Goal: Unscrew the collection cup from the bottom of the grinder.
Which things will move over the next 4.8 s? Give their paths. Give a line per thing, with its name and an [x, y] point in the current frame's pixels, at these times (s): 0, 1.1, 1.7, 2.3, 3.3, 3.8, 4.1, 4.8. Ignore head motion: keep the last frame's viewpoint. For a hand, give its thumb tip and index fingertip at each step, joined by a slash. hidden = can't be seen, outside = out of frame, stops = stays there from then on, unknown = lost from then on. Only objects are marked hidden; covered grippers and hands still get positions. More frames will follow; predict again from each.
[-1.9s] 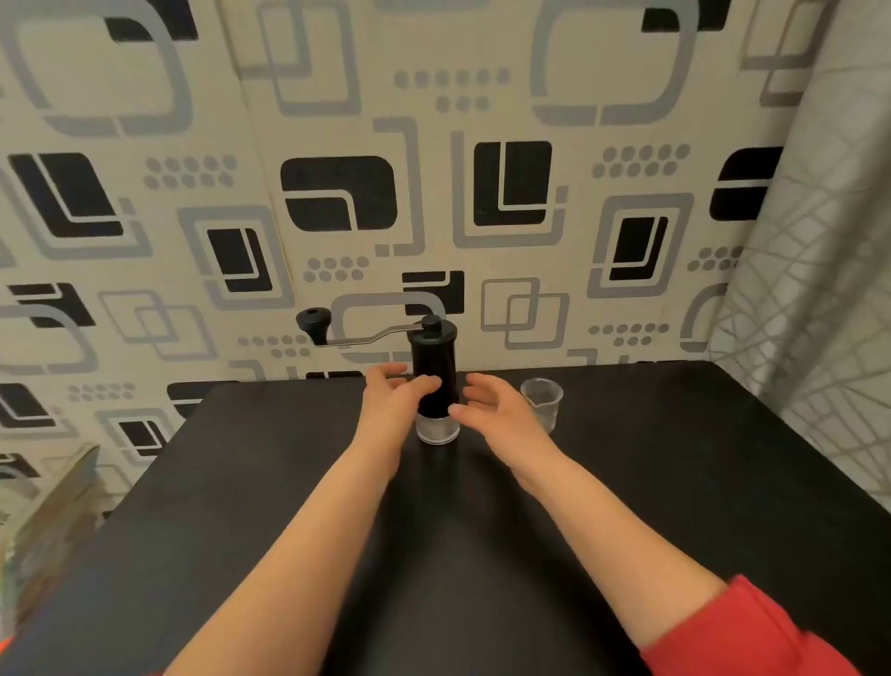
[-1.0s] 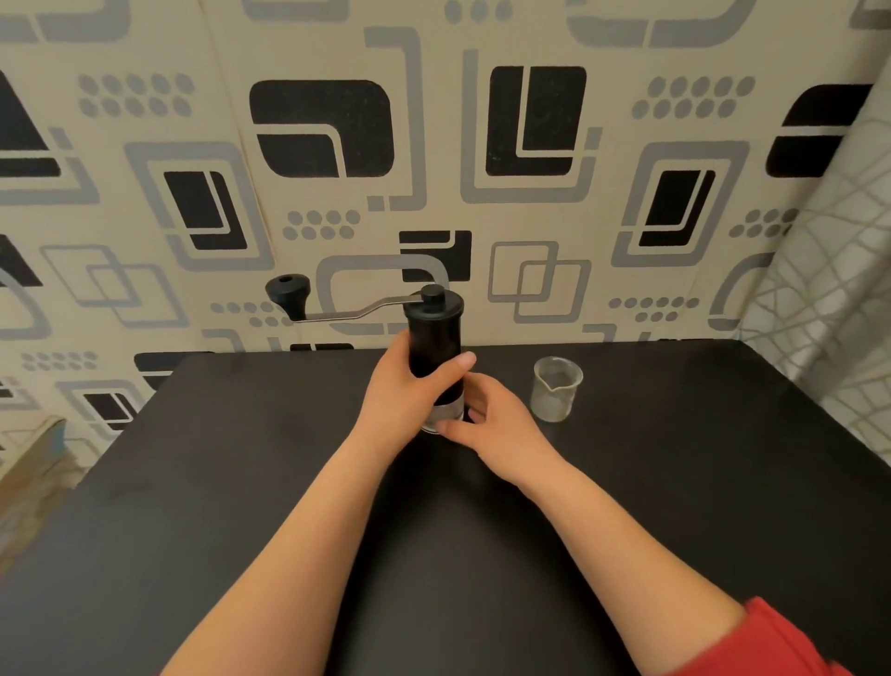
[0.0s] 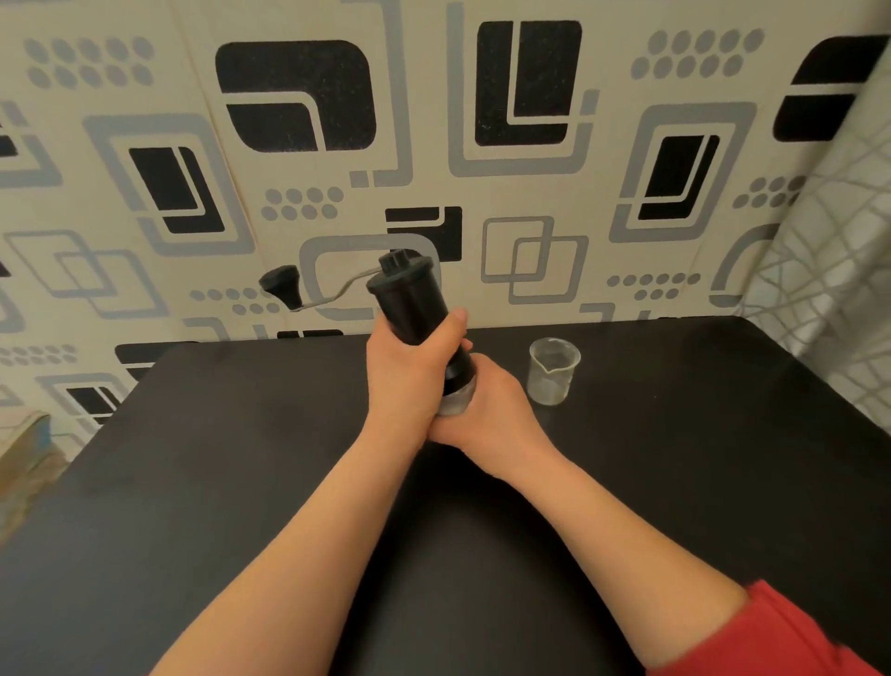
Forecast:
black manual grinder: [422, 323] [399, 324] [399, 324] [398, 325] [402, 325] stops
clear collection cup: [455, 399] [442, 404] stops
left hand: [461, 312]/[435, 310] [438, 308]/[414, 305] [438, 308]/[412, 307] [438, 308]/[412, 306] [442, 312]/[418, 308] stops
right hand: [410, 421]/[436, 377] [418, 419]/[426, 378] [420, 422]/[429, 374] [419, 422]/[435, 368] [422, 429]/[433, 369] [421, 434]/[432, 372] [428, 432]/[429, 372] [418, 437]/[429, 377]

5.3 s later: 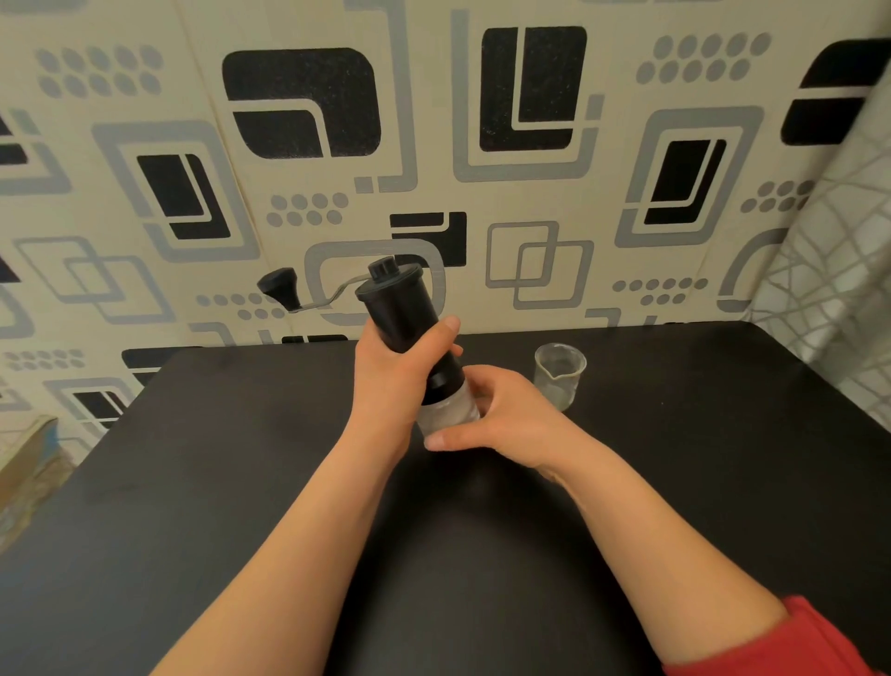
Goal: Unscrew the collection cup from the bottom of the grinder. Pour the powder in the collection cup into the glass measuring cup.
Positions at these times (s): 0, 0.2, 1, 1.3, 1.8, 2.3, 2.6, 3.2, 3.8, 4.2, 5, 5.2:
black manual grinder: [411, 332] [409, 332] [418, 331] [413, 329] [411, 328] [411, 328] [387, 318] [384, 341] [393, 359] stops
clear collection cup: [448, 414] [449, 414] [454, 408] [452, 408] [453, 406] [455, 403] [456, 392] [466, 383] [467, 382] [467, 383] [465, 383] [472, 375]
left hand: [453, 319]/[429, 313] [451, 319]/[428, 314] [461, 320]/[436, 315] [456, 318]/[431, 314] [452, 317]/[427, 313] [454, 315]/[431, 310] [433, 305]/[415, 305] [417, 332]/[386, 313] [428, 358]/[387, 331] [429, 361]/[388, 331] [414, 387]/[368, 363] [404, 391]/[379, 384]
right hand: [427, 442]/[430, 393] [419, 444]/[428, 386] [413, 445]/[436, 380] [420, 446]/[429, 387] [418, 442]/[444, 379] [412, 440]/[437, 376] [416, 435]/[448, 369] [434, 412]/[468, 362] [437, 413]/[467, 363] [437, 413]/[467, 363] [435, 417]/[462, 363] [442, 410]/[465, 353]

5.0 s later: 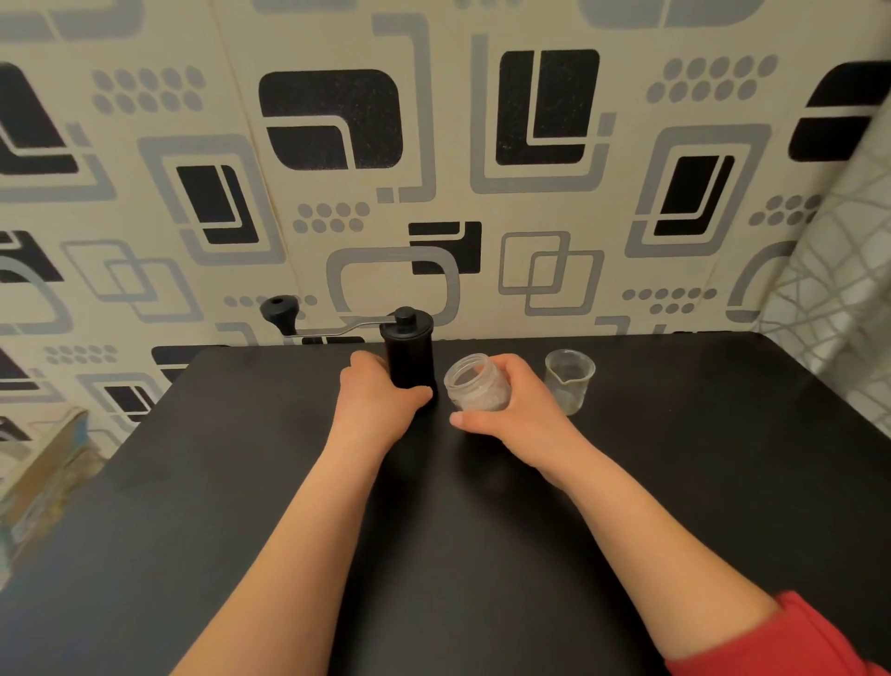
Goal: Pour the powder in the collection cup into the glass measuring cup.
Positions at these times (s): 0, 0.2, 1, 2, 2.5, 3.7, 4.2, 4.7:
clear collection cup: [477, 385] [485, 377] [621, 324] [609, 332] [607, 333] [593, 341] stops
glass measuring cup: [568, 382] [568, 382] [568, 382] [564, 380] [558, 369] stops
left hand: [428, 388]/[385, 364] [419, 391]/[395, 384] [574, 395]/[531, 341] [580, 400]/[559, 363] [575, 391]/[553, 352] stops
right hand: [448, 417]/[474, 366] [455, 410]/[478, 356] [581, 357]/[615, 290] [610, 339]/[619, 307] [620, 314]/[602, 313] [601, 335]/[601, 303] [600, 325]/[601, 298] [599, 332]/[601, 292]

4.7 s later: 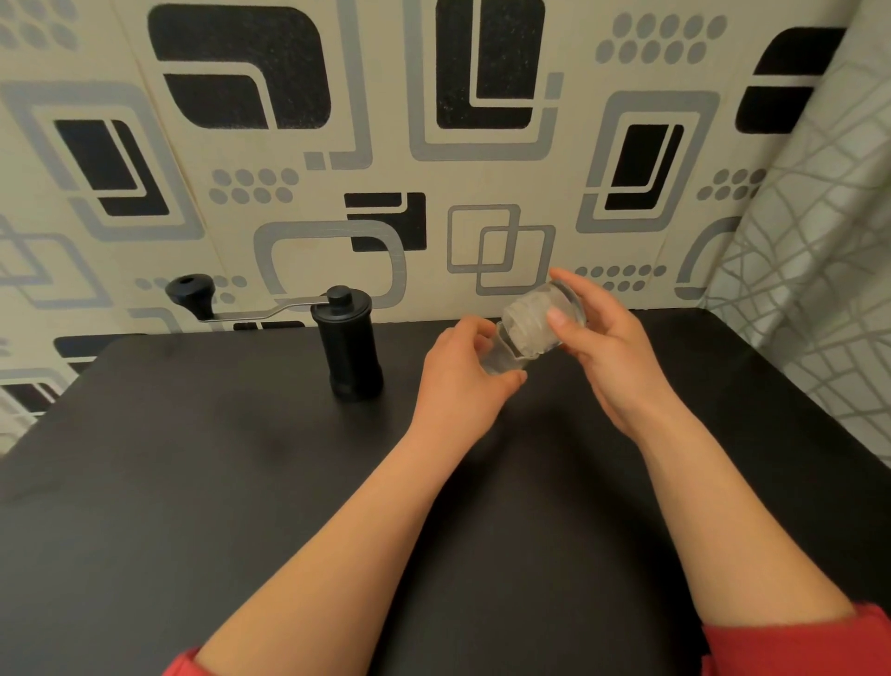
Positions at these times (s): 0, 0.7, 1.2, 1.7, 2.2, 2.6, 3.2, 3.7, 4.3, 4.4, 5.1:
clear collection cup: [542, 319] [542, 319] [539, 319] [539, 317] [539, 318] [538, 317] [543, 316] [553, 316] [562, 319] [563, 319] [572, 326]
glass measuring cup: [503, 351] [505, 352] [501, 351] [501, 350] [502, 351] [502, 351] [506, 351] [515, 355] [525, 361] [528, 361] [537, 369]
left hand: [527, 375]/[504, 334] [529, 375]/[504, 336] [525, 374]/[500, 333] [526, 372]/[500, 332] [525, 373]/[499, 332] [525, 373]/[501, 333] [528, 372]/[503, 332] [534, 379]/[508, 335] [543, 385]/[517, 341] [544, 388]/[518, 342] [552, 394]/[526, 350]
right hand: [547, 310]/[550, 267] [547, 302]/[549, 266] [540, 312]/[544, 284] [543, 315]/[546, 278] [540, 315]/[545, 271] [541, 322]/[549, 270] [543, 321]/[552, 270] [555, 302]/[552, 282] [562, 286]/[558, 297] [562, 285]/[558, 299] [565, 283]/[575, 317]

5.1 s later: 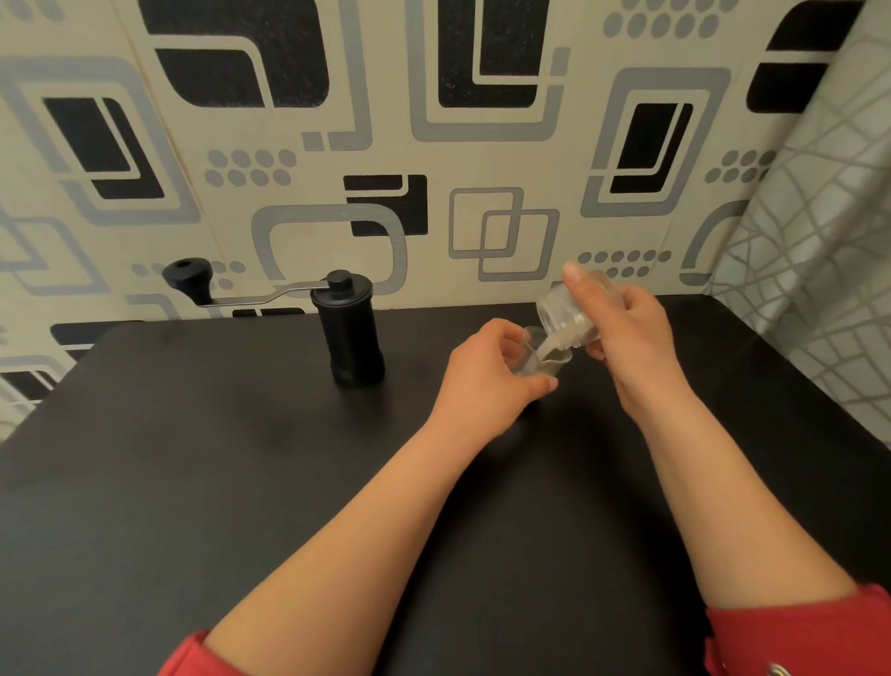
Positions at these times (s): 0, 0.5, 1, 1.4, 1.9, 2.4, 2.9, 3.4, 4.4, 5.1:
clear collection cup: [576, 311] [569, 306] [563, 303] [554, 307] [555, 304] [555, 302] [554, 302] [550, 301] [556, 305] [561, 311]
glass measuring cup: [540, 355] [535, 351] [530, 344] [523, 342] [523, 341] [524, 341] [524, 341] [522, 340] [529, 343] [530, 346]
left hand: [556, 381]/[529, 336] [553, 375]/[525, 331] [550, 367]/[518, 324] [544, 365]/[516, 322] [546, 364]/[517, 320] [548, 361]/[521, 320] [549, 361]/[519, 321] [548, 361]/[517, 320] [551, 364]/[520, 323] [550, 369]/[522, 323]
right hand: [570, 266]/[579, 303] [562, 275]/[567, 280] [570, 279]/[563, 267] [565, 288]/[558, 258] [561, 288]/[561, 249] [563, 293]/[568, 244] [560, 291]/[566, 245] [565, 292]/[561, 249] [564, 274]/[564, 257] [566, 270]/[563, 289]

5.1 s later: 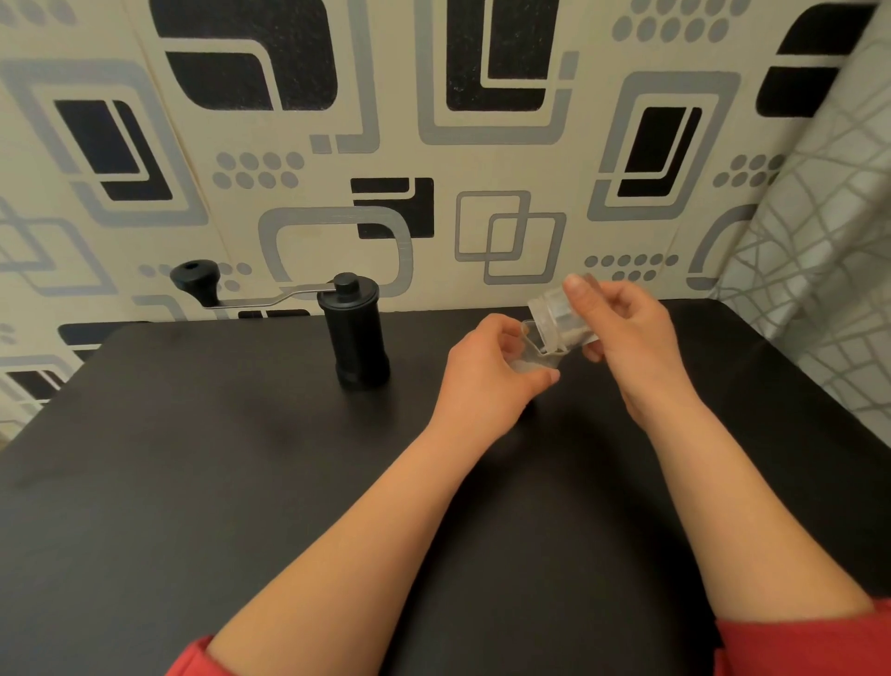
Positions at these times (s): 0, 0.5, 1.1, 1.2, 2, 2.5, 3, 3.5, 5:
clear collection cup: [568, 315] [572, 322] [559, 310] [559, 307] [554, 301] [554, 300] [553, 300] [560, 304] [567, 312]
glass measuring cup: [536, 350] [535, 352] [525, 344] [525, 344] [522, 338] [522, 338] [520, 338] [528, 341] [535, 348]
left hand: [556, 373]/[528, 327] [559, 378]/[532, 330] [549, 365]/[521, 324] [550, 364]/[521, 322] [549, 359]/[519, 318] [550, 358]/[520, 315] [549, 354]/[519, 314] [553, 361]/[523, 319] [561, 371]/[530, 328]
right hand: [574, 274]/[570, 292] [574, 274]/[571, 309] [570, 294]/[565, 259] [571, 295]/[567, 254] [570, 302]/[571, 240] [563, 309]/[567, 245] [561, 315]/[564, 250] [575, 293]/[572, 246] [576, 271]/[571, 294]

